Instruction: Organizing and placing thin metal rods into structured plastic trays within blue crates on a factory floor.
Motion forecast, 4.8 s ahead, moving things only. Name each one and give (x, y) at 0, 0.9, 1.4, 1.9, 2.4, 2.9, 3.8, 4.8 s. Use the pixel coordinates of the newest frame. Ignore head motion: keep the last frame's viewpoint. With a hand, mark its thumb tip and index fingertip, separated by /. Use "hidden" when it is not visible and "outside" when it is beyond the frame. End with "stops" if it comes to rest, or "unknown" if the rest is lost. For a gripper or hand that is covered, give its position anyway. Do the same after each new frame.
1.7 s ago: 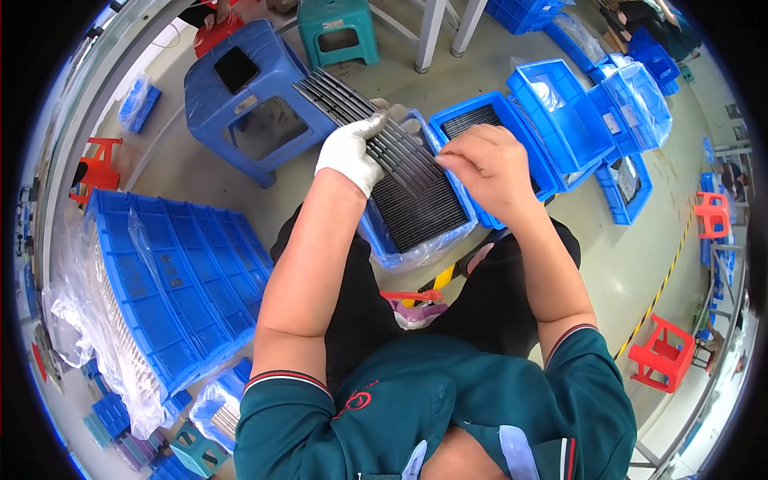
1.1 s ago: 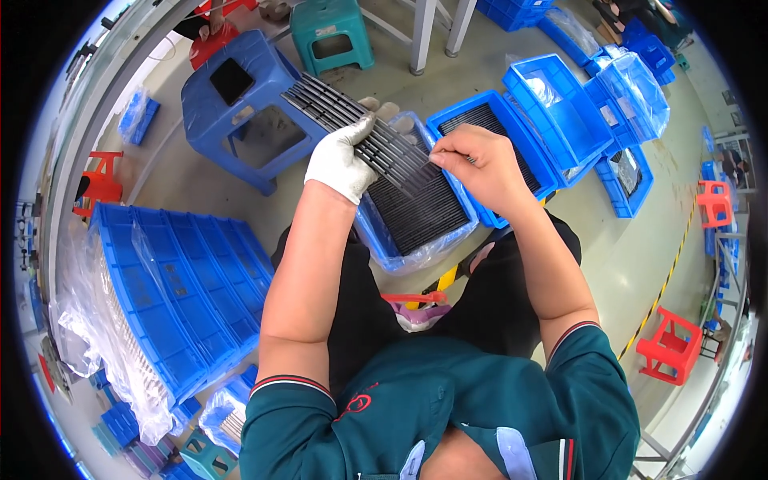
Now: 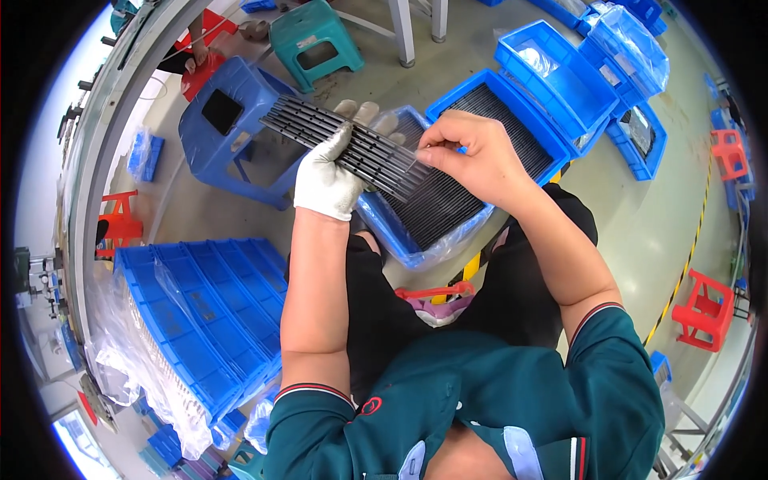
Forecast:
bundle of dark metal rods: (347, 145) (346, 144) (345, 144) (345, 142) (343, 140) (344, 140) (385, 167) (401, 172)
small thin metal pin: (413, 162) (408, 168) (399, 176) (399, 175) (396, 181) (399, 178) (444, 119) (508, 145)
left hand: (342, 125)/(351, 106) (352, 126)/(353, 113) (351, 128)/(354, 114) (355, 125)/(353, 117) (354, 127)/(352, 116) (354, 125)/(352, 117) (405, 165)/(405, 159) (406, 167)/(404, 168)
right hand: (424, 155)/(428, 148) (419, 158)/(422, 149) (412, 167)/(415, 162) (412, 167)/(414, 161) (408, 173)/(411, 167) (411, 169)/(410, 163) (456, 119)/(457, 113) (521, 151)/(521, 136)

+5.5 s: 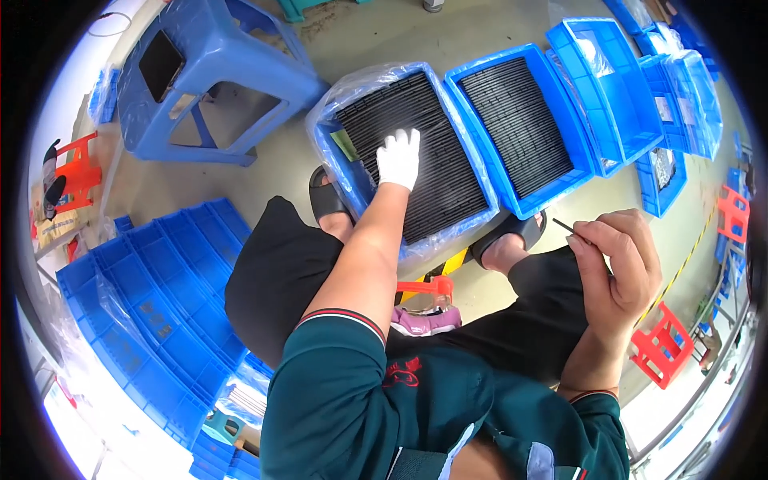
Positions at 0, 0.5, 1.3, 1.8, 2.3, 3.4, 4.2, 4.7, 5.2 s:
bundle of dark metal rods: hidden hidden hidden hidden hidden (507, 95) (447, 155) (435, 139) (376, 134)
small thin metal pin: (564, 226) (561, 227) (561, 232) (574, 219) (679, 261) (675, 282) (626, 199) (563, 128) (586, 156)
left hand: (409, 147)/(412, 130) (417, 145)/(419, 134) (382, 143)/(363, 136) (373, 132)/(352, 128) (474, 113)/(464, 89) (511, 99)/(504, 100) (438, 120)/(455, 94) (425, 95)/(449, 72) (366, 90)/(384, 60)
right hand: (577, 239)/(587, 228) (573, 239)/(584, 226) (577, 243)/(585, 231) (585, 234)/(597, 224) (685, 273)/(692, 273) (685, 287)/(681, 290) (646, 204)/(642, 189) (600, 142)/(586, 130) (604, 165)/(589, 150)

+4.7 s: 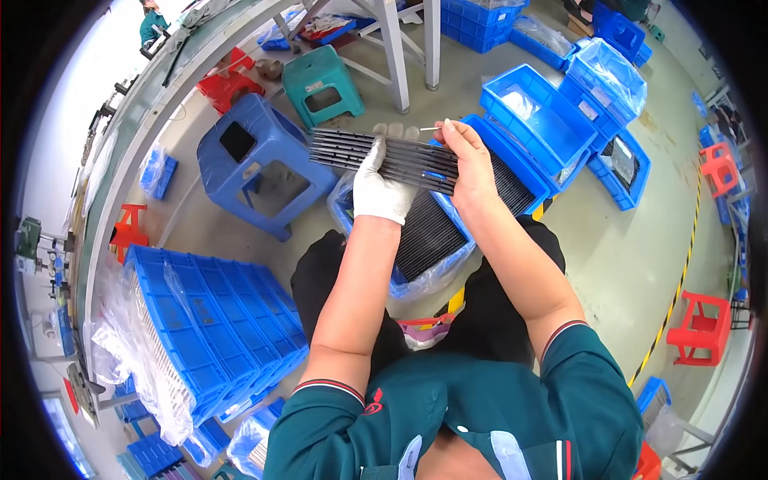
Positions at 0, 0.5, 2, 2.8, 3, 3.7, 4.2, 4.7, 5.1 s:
bundle of dark metal rods: (384, 160) (358, 161) (331, 175) (329, 180) (331, 179) (336, 179) (322, 176) (324, 178) (326, 179)
small thin metal pin: (428, 128) (443, 134) (382, 179) (382, 183) (383, 185) (392, 172) (393, 184) (386, 187) (387, 189)
left hand: (374, 140)/(382, 129) (351, 142)/(356, 130) (333, 157)/(336, 150) (327, 159)/(329, 150) (328, 159)/(331, 150) (336, 162)/(337, 152) (316, 157)/(320, 144) (319, 162)/(321, 145) (322, 163)/(328, 146)
right hand: (447, 124)/(443, 125) (451, 131)/(447, 131) (392, 172)/(394, 167) (394, 175)/(395, 169) (392, 176)/(394, 172) (400, 165)/(409, 167) (403, 178)/(405, 179) (400, 182)/(405, 177) (396, 180)/(403, 178)

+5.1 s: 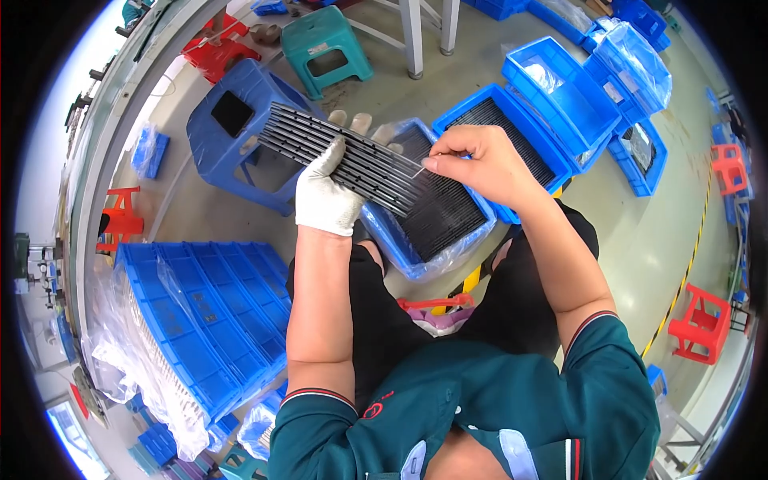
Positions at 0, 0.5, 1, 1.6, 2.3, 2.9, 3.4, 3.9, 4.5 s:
small thin metal pin: (419, 172) (410, 183) (416, 179) (415, 173) (405, 182) (414, 180) (410, 189) (402, 200) (405, 190)
left hand: (336, 138)/(343, 117) (340, 138)/(345, 118) (348, 140)/(352, 125) stops
right hand: (431, 162)/(437, 159) (425, 178)/(432, 171) (430, 176)/(438, 169) (426, 164)/(430, 157) (420, 175)/(422, 169) (427, 169)/(429, 163) (425, 182)/(427, 174) (418, 198)/(421, 194) (418, 183)/(421, 174)

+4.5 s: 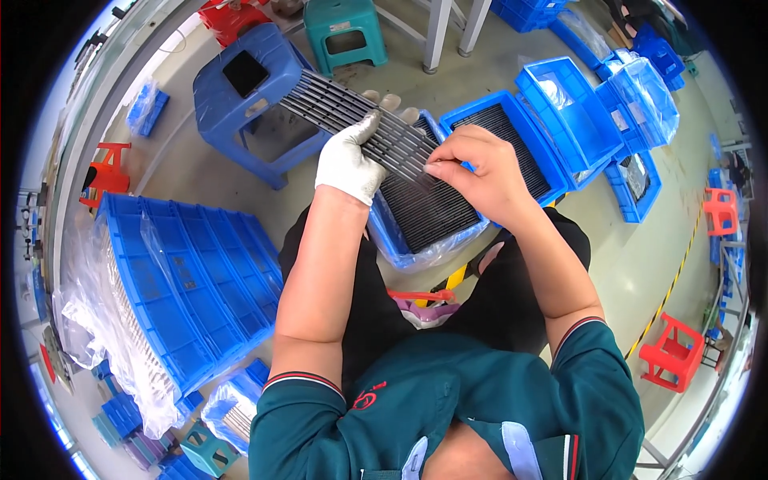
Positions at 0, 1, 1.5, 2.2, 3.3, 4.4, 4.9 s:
bundle of dark metal rods: (362, 126) (364, 126) (382, 136) (400, 218) hidden hidden hidden
small thin metal pin: (421, 173) (415, 181) (432, 166) (531, 143) (533, 165) (521, 166) (518, 165)
left hand: (370, 112)/(375, 97) (373, 114)/(374, 100) (387, 120)/(390, 111) (411, 226)/(404, 227) (419, 196)/(416, 188) (429, 201)/(430, 196) (395, 194)/(381, 189)
right hand: (435, 168)/(439, 160) (427, 178)/(433, 170) (445, 159)/(452, 152) (543, 150)/(548, 144) (544, 176)/(549, 159) (530, 178)/(534, 160) (526, 174)/(531, 159)

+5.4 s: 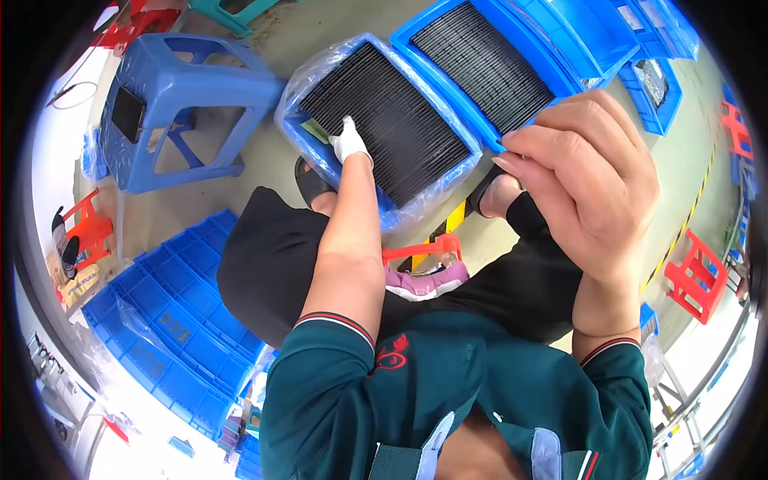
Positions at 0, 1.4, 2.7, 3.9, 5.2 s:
bundle of dark metal rods: hidden hidden hidden (436, 29) (451, 51)
small thin metal pin: (498, 140) hidden (630, 196) (609, 208) (606, 214)
left hand: (346, 115)/(331, 138) (372, 167)/(370, 171) (451, 102)/(446, 91) (440, 41)/(432, 27) (474, 62)/(476, 68)

